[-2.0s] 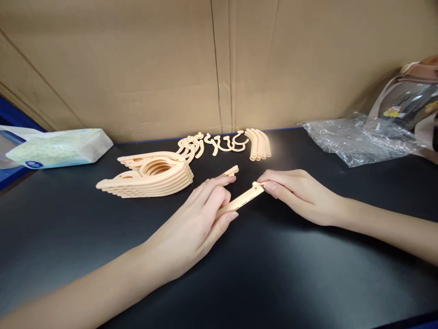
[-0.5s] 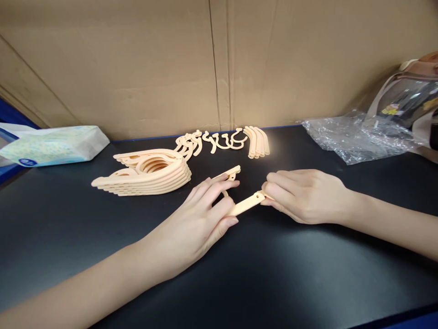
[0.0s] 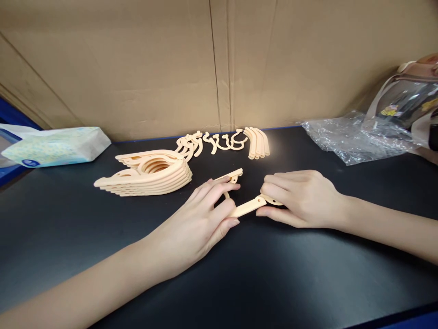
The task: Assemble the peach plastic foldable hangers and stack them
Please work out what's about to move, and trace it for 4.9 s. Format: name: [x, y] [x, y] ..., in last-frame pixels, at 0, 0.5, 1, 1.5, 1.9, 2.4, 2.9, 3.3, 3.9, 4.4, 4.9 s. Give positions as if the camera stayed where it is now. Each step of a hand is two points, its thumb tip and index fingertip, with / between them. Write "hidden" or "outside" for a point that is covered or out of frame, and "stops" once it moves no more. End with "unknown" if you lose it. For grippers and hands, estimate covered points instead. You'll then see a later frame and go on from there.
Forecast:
peach foldable hanger: [238, 208] [239, 209] [233, 223] [229, 223] [229, 222] [230, 227] [231, 227] [230, 214] [237, 202] [245, 202] [240, 207]
left hand: [234, 219]/[232, 222] [236, 219]/[234, 221] [227, 209]/[228, 216] [219, 198]/[225, 187] [217, 195]/[221, 184] [218, 196]/[223, 182] [216, 199]/[223, 187] [219, 199]/[228, 191] [214, 197]/[234, 194] [232, 215]/[233, 187] [240, 230]/[239, 190]
right hand: [257, 211]/[274, 203] [258, 209]/[273, 207] [263, 224]/[274, 222] [272, 214]/[263, 227] [269, 213]/[261, 223] [263, 238]/[262, 231] [268, 235]/[266, 238] [273, 213]/[261, 221] [264, 188]/[254, 189] [256, 210]/[244, 194] [258, 223]/[248, 213]

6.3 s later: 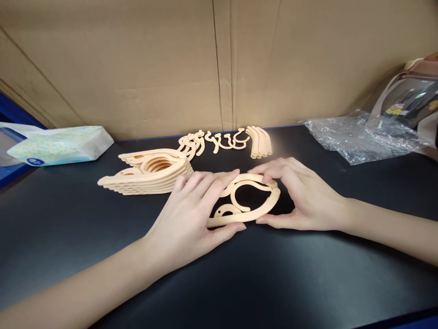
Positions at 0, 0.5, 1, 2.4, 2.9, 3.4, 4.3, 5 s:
peach foldable hanger: [237, 198] [225, 177] [141, 154] [146, 160] [146, 161] [142, 162] stops
left hand: [241, 219]/[240, 175] [231, 197]/[230, 155] [138, 167]/[136, 127] [146, 174]/[147, 142] [148, 172]/[150, 142] [141, 156]/[142, 132] [225, 235]/[241, 204] [224, 234]/[240, 206]
right hand: [258, 220]/[264, 187] [261, 213]/[265, 148] [260, 205]/[248, 193] [260, 204]/[248, 194] [260, 204]/[248, 193] [260, 204]/[248, 192] [264, 171]/[258, 165] [257, 133]/[266, 126]

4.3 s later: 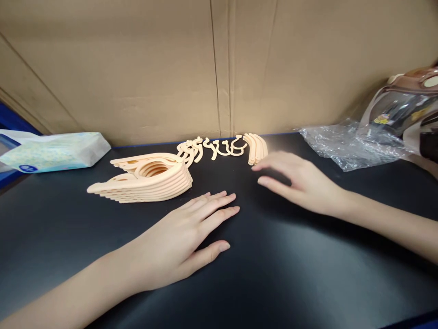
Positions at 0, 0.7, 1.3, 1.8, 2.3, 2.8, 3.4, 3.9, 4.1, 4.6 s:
long curved peach hanger arm: hidden [264, 149] [254, 166] [249, 224] [249, 223] [249, 239] [252, 242] [257, 241] stops
long curved peach hanger arm: hidden [261, 148] [253, 160] [247, 216] [246, 216] [249, 230] [242, 229] [254, 230] stops
left hand: [225, 244]/[240, 212] [223, 243]/[239, 214] [220, 231]/[232, 196] [227, 237]/[230, 219] [222, 233]/[226, 222] [225, 254]/[225, 240] [229, 281]/[232, 203] [218, 245]/[233, 206] [220, 251]/[242, 218] [221, 255]/[245, 224]
right hand: [262, 179]/[256, 173] [254, 141]/[263, 134] [259, 170]/[256, 170] [248, 224]/[236, 222] [246, 224]/[239, 221] [244, 245]/[245, 234] [239, 235]/[245, 221] [241, 155]/[242, 154] [237, 153]/[240, 156] [240, 163]/[243, 168]

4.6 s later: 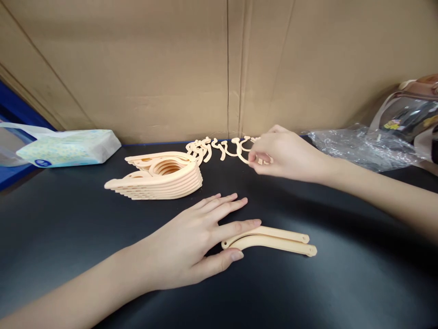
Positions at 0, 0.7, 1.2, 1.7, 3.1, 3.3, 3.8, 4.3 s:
peach hanger hook: [242, 157] [278, 193] [280, 197] stops
pair of peach hanger clips: hidden [213, 151] [213, 151] [214, 146] [234, 158] [242, 166] [243, 160] [242, 164]
left hand: [238, 254]/[260, 224] [238, 249]/[261, 223] [239, 246]/[263, 223] [248, 185]/[237, 163] [251, 191]/[232, 180] [249, 203]/[238, 184] [247, 199]/[237, 185] [244, 193]/[239, 186]
right hand: [254, 163]/[256, 168] [289, 202]/[296, 208] [290, 205]/[299, 211] [291, 208]/[297, 211] [291, 207]/[288, 207] stops

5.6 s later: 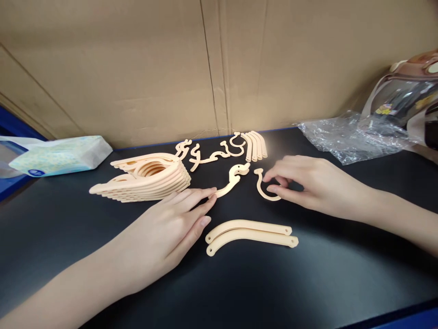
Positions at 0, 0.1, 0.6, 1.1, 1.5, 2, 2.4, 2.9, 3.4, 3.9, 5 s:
long curved peach hanger arm: [253, 236] [253, 236] [253, 236] [253, 236] [253, 236] [253, 236] [253, 236] [256, 234] [268, 223] [274, 227] [201, 234]
long curved peach hanger arm: [249, 225] [249, 225] [249, 225] [249, 225] [249, 225] [249, 225] [249, 225] [251, 224] [259, 214] [255, 219] [255, 219]
peach hanger hook: [262, 192] [262, 192] [260, 195] [260, 195] [260, 195] [260, 195] [260, 195] [264, 196] [276, 175] [262, 171] [272, 177]
pair of peach hanger clips: [233, 179] [235, 183] [228, 192] [225, 189] stops
left hand: [206, 217]/[219, 197] [203, 218]/[219, 202] [198, 219]/[212, 206] [204, 220]/[212, 198] [204, 218]/[211, 194] [213, 245]/[231, 213] [214, 252]/[235, 224] [222, 234]/[239, 224] [236, 224]/[250, 211] [238, 239]/[240, 231] [217, 189]/[225, 209]
right hand: [270, 188]/[264, 185] [268, 190]/[255, 173] [256, 209]/[240, 181] [254, 210]/[237, 181] [255, 209]/[239, 181] [270, 178]/[250, 176] [270, 175]/[251, 177] [275, 175]/[266, 181] [262, 189]/[264, 192] [257, 191]/[267, 199] [268, 195]/[287, 208]

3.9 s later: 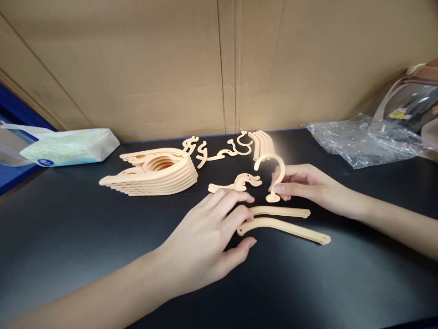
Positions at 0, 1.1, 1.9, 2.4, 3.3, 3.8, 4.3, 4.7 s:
long curved peach hanger arm: [283, 227] [211, 230] [224, 236] [229, 213] [236, 208] [242, 210] [244, 209] [246, 208]
peach hanger hook: [277, 169] [287, 176] [280, 172] [276, 169] [272, 171] [276, 170] [275, 169] [270, 172]
left hand: [249, 237]/[251, 229] [231, 185]/[237, 205] [240, 230]/[235, 231] [240, 216]/[228, 221] [236, 213]/[228, 224] [242, 216]/[238, 221] [240, 216]/[251, 209] [242, 215]/[250, 205]
right hand: [270, 189]/[279, 198] [281, 194]/[301, 208] [272, 185]/[284, 202] [269, 179]/[267, 189] [267, 181]/[261, 182] [269, 183]/[263, 183] [269, 183]/[267, 181] [267, 182]/[257, 172]

